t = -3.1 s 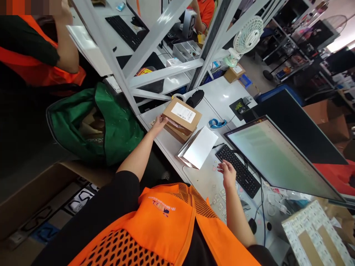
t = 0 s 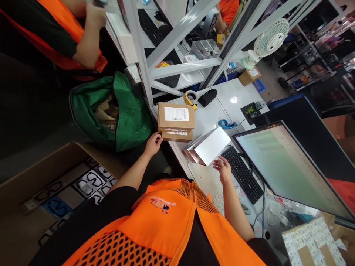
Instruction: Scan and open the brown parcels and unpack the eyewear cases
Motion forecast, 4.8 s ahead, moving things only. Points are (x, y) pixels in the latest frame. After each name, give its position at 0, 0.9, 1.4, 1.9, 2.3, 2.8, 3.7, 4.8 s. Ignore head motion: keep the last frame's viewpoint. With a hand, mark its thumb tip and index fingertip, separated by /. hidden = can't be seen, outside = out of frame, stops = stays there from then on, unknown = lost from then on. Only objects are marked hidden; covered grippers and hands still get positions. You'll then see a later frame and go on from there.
larger brown cardboard parcel: (176, 117) (149, 127) (115, 151) (136, 162) (194, 146) (198, 148) (208, 153) (221, 184)
smaller brown cardboard parcel: (177, 135) (160, 145) (140, 164) (161, 178) (190, 162) hidden hidden (206, 155)
stack of white eyewear boxes: (209, 146) (208, 144) (188, 119) (184, 109) stops
left hand: (163, 138)/(161, 139) (144, 146)/(142, 138) (117, 172)/(111, 160) (131, 182)/(128, 168) (181, 158)/(179, 151) unknown
right hand: (217, 158)/(218, 157) (204, 147)/(198, 147) (191, 124)/(191, 124) (189, 126)/(186, 127) (230, 195)/(227, 194) (233, 223)/(240, 224) (237, 187)/(240, 184) (246, 237)/(241, 228)

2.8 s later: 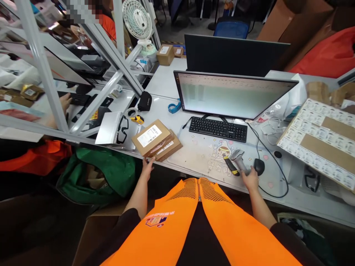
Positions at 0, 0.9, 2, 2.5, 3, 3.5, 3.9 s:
larger brown cardboard parcel: (160, 144) (161, 142) (200, 153) (201, 155) (191, 162) (191, 160) (198, 160)
grey barcode scanner: (240, 160) hidden (228, 161) (240, 153) stops
small silver-white eyewear box: hidden hidden hidden hidden hidden (190, 160) (198, 163)
right hand: (242, 170)/(251, 166) (223, 142)/(225, 137) (238, 175)/(232, 171) (238, 159)/(245, 153) (235, 143)/(237, 137) (225, 140)/(226, 137) (227, 166)/(229, 159)

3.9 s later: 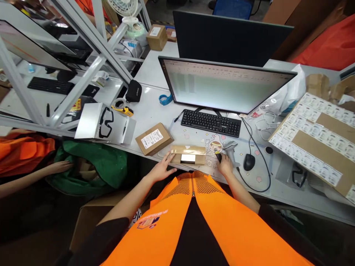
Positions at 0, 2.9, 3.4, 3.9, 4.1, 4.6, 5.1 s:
small silver-white eyewear box: (188, 158) hidden hidden hidden (188, 148) stops

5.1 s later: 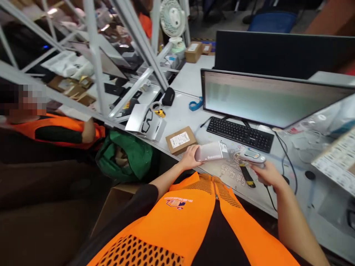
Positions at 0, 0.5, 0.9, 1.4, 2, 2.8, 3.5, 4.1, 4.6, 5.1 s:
smaller brown cardboard parcel: (181, 140) (181, 140) (181, 140) (181, 140) (187, 145) (218, 159) (215, 159) (206, 155) (206, 155) (201, 158)
grey barcode scanner: (255, 160) (252, 160) (250, 163) (254, 164) (254, 165) (255, 165) (246, 158) (257, 165) stops
yellow and black utility knife: (247, 176) (247, 176) (247, 176) (247, 176) (247, 176) (247, 176) (247, 176) (247, 176) (247, 176) (242, 167)
small silver-white eyewear box: (211, 151) (159, 120) (166, 123) (159, 129) (158, 132) stops
left hand: (201, 162)/(199, 146) (163, 125)/(152, 124) (167, 130)/(157, 123) (162, 133)/(151, 130) (187, 155)/(181, 139) (215, 174)/(213, 150) (211, 172)/(209, 150) (203, 167)/(200, 148) (203, 170)/(200, 148) (195, 159)/(198, 148)

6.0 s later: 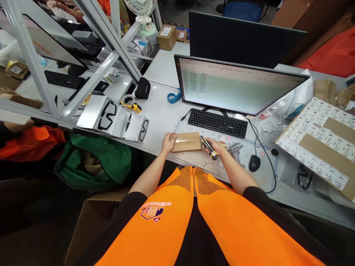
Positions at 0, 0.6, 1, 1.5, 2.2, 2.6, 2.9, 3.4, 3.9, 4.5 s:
smaller brown cardboard parcel: (186, 142) (177, 143) (180, 153) (181, 152) (181, 148) (179, 150) (180, 152) (179, 150) (177, 151) (178, 147)
yellow and black utility knife: (209, 148) (211, 156) (204, 163) (198, 171) (209, 163) (215, 159) (215, 156) (220, 161) stops
left hand: (175, 136)/(175, 135) (170, 149)/(170, 151) (172, 143)/(170, 137) (171, 142)/(170, 138) (172, 157)/(167, 143) (171, 149)/(169, 137) (176, 149)/(180, 143) (178, 140)/(178, 141) (178, 136)/(181, 136) (162, 149)/(167, 149)
right hand: (205, 139)/(202, 142) (210, 146)/(206, 149) (199, 154)/(196, 150) (194, 164)/(193, 156) (168, 154)/(165, 147) (213, 161)/(213, 154) (214, 157)/(216, 150) (187, 160)/(188, 160) (184, 165)/(184, 161) (202, 154)/(198, 152)

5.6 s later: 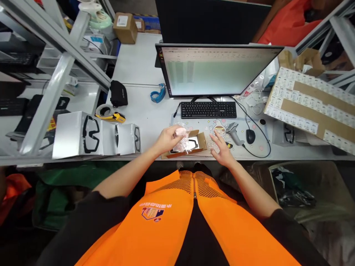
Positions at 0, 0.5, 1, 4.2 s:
crumpled clear plastic padding: (183, 139) (293, 166) hidden hidden
left hand: (186, 135)/(186, 133) (227, 159)/(225, 146) (169, 146)/(171, 144) unknown
right hand: (209, 149)/(208, 134) (286, 164)/(294, 158) (280, 155)/(278, 150) unknown

